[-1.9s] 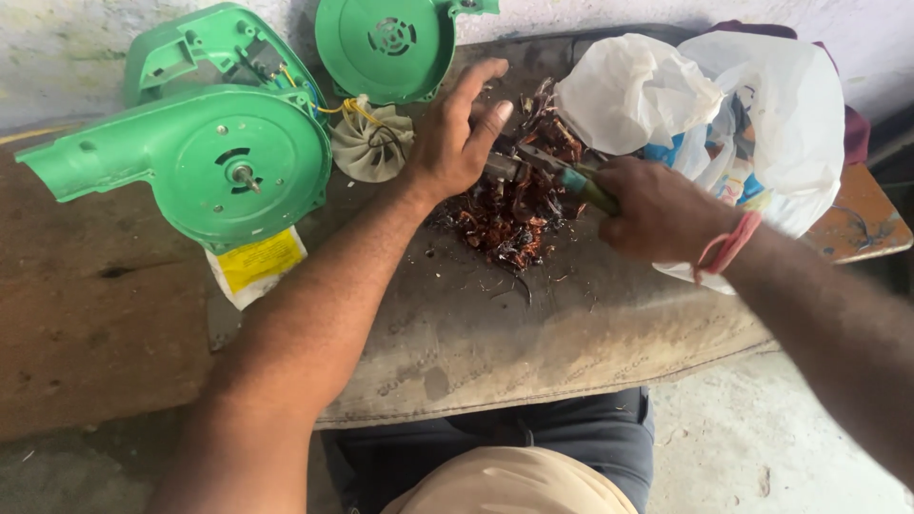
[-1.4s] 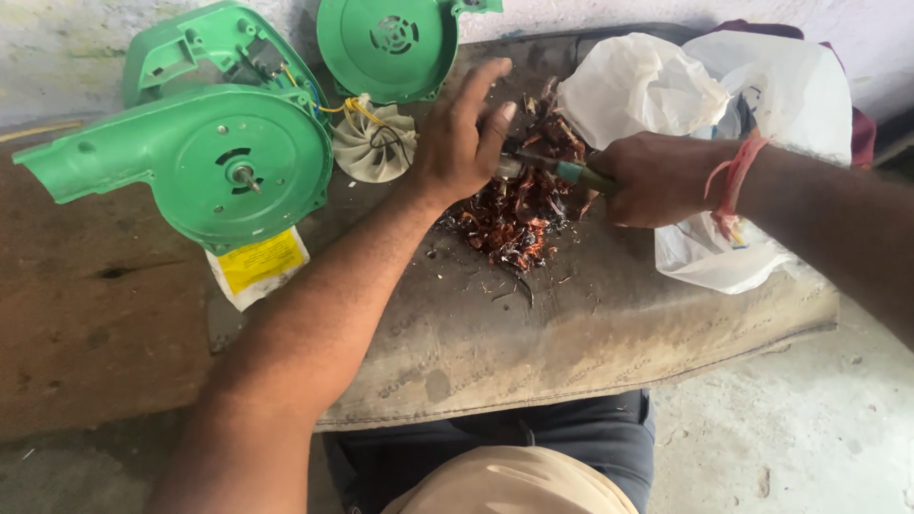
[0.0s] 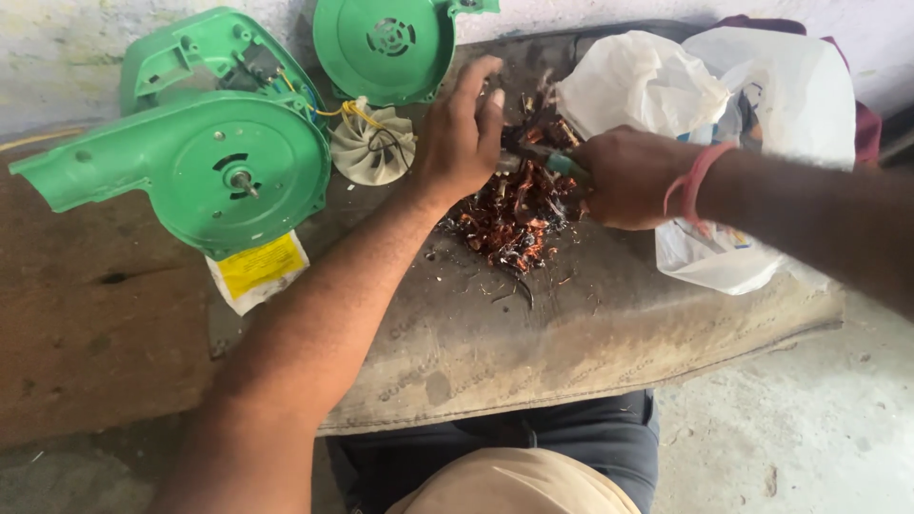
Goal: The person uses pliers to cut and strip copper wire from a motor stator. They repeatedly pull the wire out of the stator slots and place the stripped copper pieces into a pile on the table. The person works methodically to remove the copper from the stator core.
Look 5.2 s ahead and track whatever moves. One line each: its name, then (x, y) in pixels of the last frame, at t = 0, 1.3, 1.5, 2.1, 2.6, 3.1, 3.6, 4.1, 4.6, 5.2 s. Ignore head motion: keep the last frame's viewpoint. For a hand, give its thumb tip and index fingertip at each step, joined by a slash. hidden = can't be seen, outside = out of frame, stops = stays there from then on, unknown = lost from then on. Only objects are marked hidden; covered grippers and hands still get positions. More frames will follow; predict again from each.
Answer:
green-handled pliers: (560, 164) (550, 148) (550, 132) (556, 152) (560, 170) (556, 162) (539, 158) (550, 159) (559, 165) (634, 152)
metal motor stator: (504, 157) (499, 142) (500, 139) (507, 148) (504, 159) (504, 160) (500, 138) (504, 154) (499, 137) (496, 130)
left hand: (495, 98)/(496, 61) (484, 81)/(486, 58) (485, 78)/(483, 53) (503, 92)/(502, 63) (495, 100)/(497, 58) (499, 103)/(501, 57) (482, 77)/(480, 52) (493, 96)/(498, 63) (481, 76)/(478, 49) (481, 103)/(473, 52)
right hand: (597, 195)/(595, 199) (572, 172)/(594, 135) (584, 136)/(597, 100) (566, 121)/(577, 78) (613, 204)/(588, 192) (598, 194)/(600, 196) (532, 199)/(554, 184) (594, 193)/(591, 196) (553, 202)/(571, 194) (622, 188)/(637, 176)

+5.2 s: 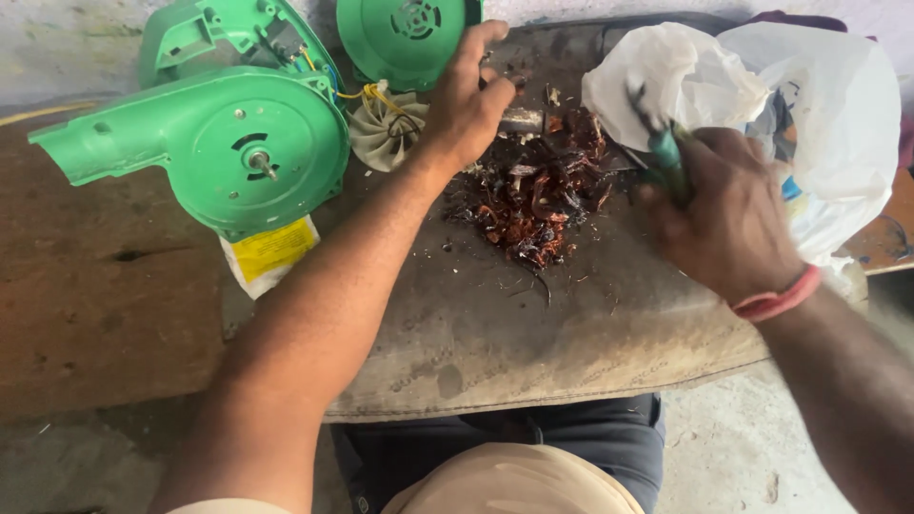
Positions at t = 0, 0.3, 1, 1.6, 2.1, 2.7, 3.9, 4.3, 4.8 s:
green-handled pliers: (663, 147) (587, 78) (573, 88) (580, 83) (613, 56) (594, 155) (580, 145) (570, 164) (578, 148)
metal motor stator: (517, 119) (520, 115) (522, 109) (509, 123) (520, 131) (522, 137) (522, 141) (509, 142) (515, 136)
left hand: (502, 89)/(496, 35) (528, 99)/(499, 5) (519, 132)/(508, 98) (526, 154)/(505, 128) (535, 128)/(500, 144) (525, 109)/(495, 142) (519, 112)/(492, 143) (520, 100)/(487, 141) (531, 119)/(493, 141)
right hand: (648, 184)/(664, 172) (549, 129)/(571, 93) (539, 127)/(550, 84) (554, 117)/(560, 95) (581, 114)/(588, 61) (627, 182)/(619, 178) (620, 186)/(633, 178) (578, 207)/(596, 201) (621, 174)/(607, 180)

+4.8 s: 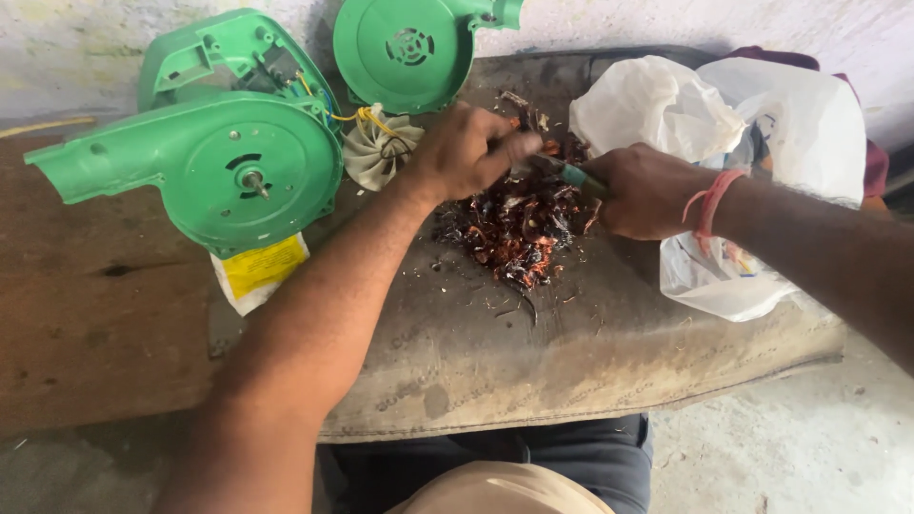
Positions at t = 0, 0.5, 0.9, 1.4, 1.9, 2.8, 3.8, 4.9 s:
green-handled pliers: (574, 176) (565, 187) (558, 184) (573, 179) (558, 185) (574, 180) (585, 183) (562, 187)
left hand: (530, 148)/(492, 166) (533, 132)/(492, 163) (526, 123)/(510, 148) (531, 148)/(504, 171) (525, 119)/(512, 148) (509, 109)/(492, 150) (508, 141)/(493, 162) (508, 118)/(511, 123)
right hand: (615, 202)/(601, 206) (580, 225)/(575, 214) (566, 229)/(570, 215) (611, 211)/(611, 213) (549, 226)/(566, 204) (564, 224)/(587, 233) (624, 217)/(628, 234) (556, 228)/(576, 215)

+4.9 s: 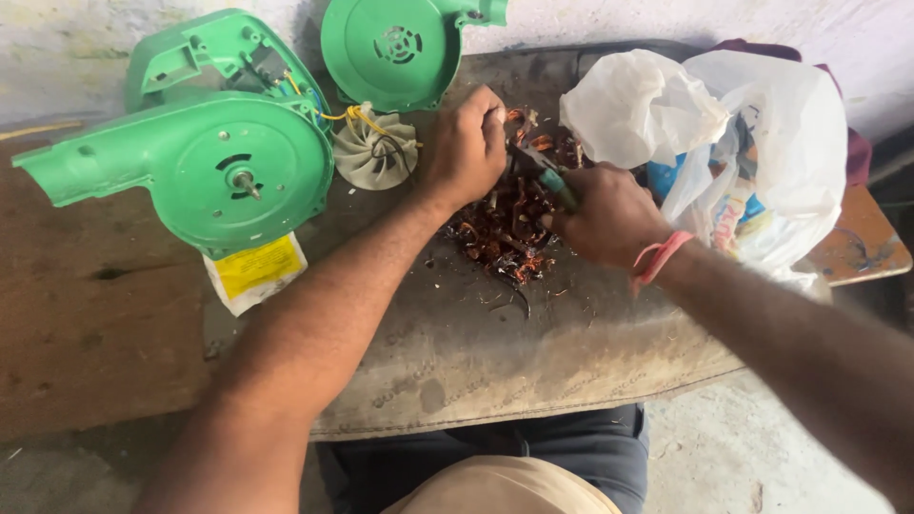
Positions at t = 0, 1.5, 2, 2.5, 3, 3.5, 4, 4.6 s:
green-handled pliers: (551, 180) (550, 187) (566, 166) (556, 180) (564, 170) (554, 180) (552, 181) (537, 171)
left hand: (494, 112)/(498, 117) (492, 115)/(497, 115) (500, 121)/(508, 120) (500, 117)/(505, 120) (505, 120)/(510, 116) (503, 119)/(510, 120) (500, 121)/(505, 120) (480, 102)/(484, 102)
right hand: (547, 221)/(566, 207) (540, 226)/(569, 218) (616, 191)/(608, 194) (571, 215)/(583, 220) (612, 204)/(604, 202) (568, 214)/(578, 206) (581, 223)/(573, 199) (523, 204)/(544, 188)

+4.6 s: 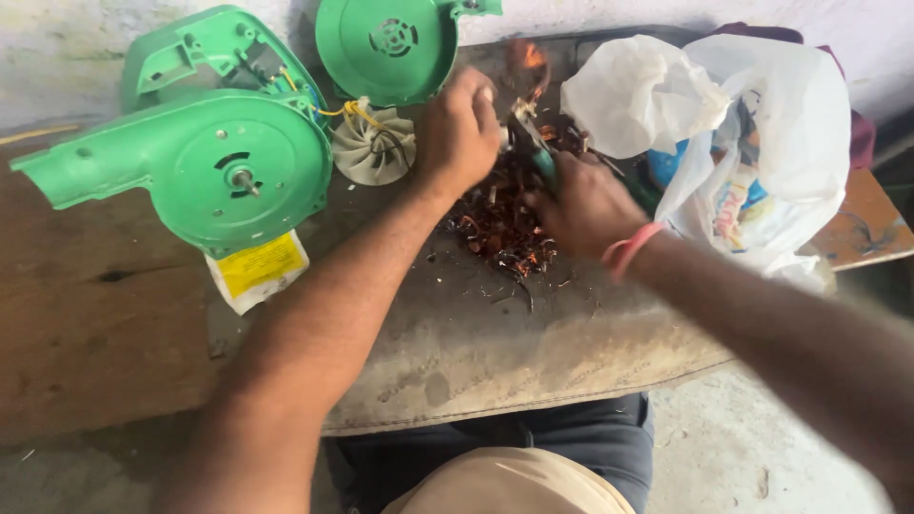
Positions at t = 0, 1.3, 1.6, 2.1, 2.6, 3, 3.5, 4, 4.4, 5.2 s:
green-handled pliers: (543, 161) (602, 184) (613, 210) (613, 210) (613, 210) (613, 210) (613, 210) (613, 210) hidden hidden
metal motor stator: (504, 137) (484, 107) (488, 108) (494, 107) (493, 109) (495, 110) (494, 109) (495, 117) (500, 113) (506, 111)
left hand: (485, 90)/(488, 90) (499, 92)/(486, 81) (493, 91)/(482, 73) (489, 101)/(504, 57) (492, 100)/(489, 67) (498, 105)/(495, 78) (504, 113)/(501, 76) (501, 104)/(500, 77) (508, 95)/(504, 72) (510, 95)/(508, 80)
right hand: (529, 195)/(550, 179) (601, 219)/(629, 212) (545, 169)/(556, 142) (527, 123)/(523, 81) (525, 118)/(521, 81) (522, 108)/(523, 83) (527, 108)/(524, 85) (529, 104)/(531, 82) (524, 100)/(534, 106) (531, 103)/(537, 99)

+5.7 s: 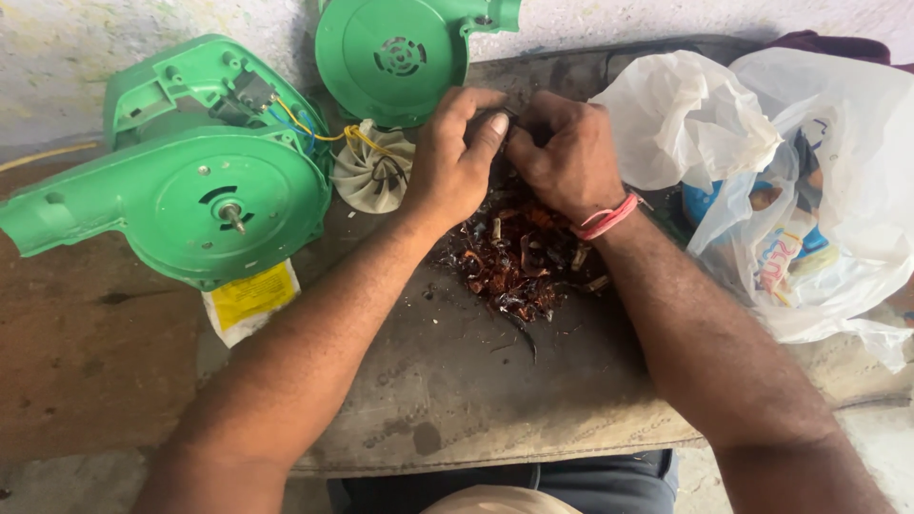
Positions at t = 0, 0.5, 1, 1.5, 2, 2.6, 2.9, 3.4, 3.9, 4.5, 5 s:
metal motor stator: (500, 140) (498, 142) (496, 141) (494, 142) (499, 140) (498, 137) (497, 137) (498, 138) (493, 140) (494, 143) (476, 159)
left hand: (501, 120)/(501, 106) (493, 119)/(503, 103) (494, 133)/(501, 108) (512, 150)/(504, 107) (503, 147)/(506, 101) (510, 147)/(505, 104) (511, 143)/(506, 106) (505, 144)/(507, 106) (508, 147)/(506, 108) (504, 147)/(505, 109) (487, 114)/(481, 129)
right hand: (521, 133)/(524, 132) (516, 140)/(521, 105) (514, 140)/(521, 108) (519, 136)/(518, 107) (521, 136)/(520, 106) (520, 133)/(519, 105) (518, 133)/(519, 108) (518, 132)/(517, 107) (520, 137)/(518, 116) (518, 141)/(526, 117) (509, 165)/(506, 125)

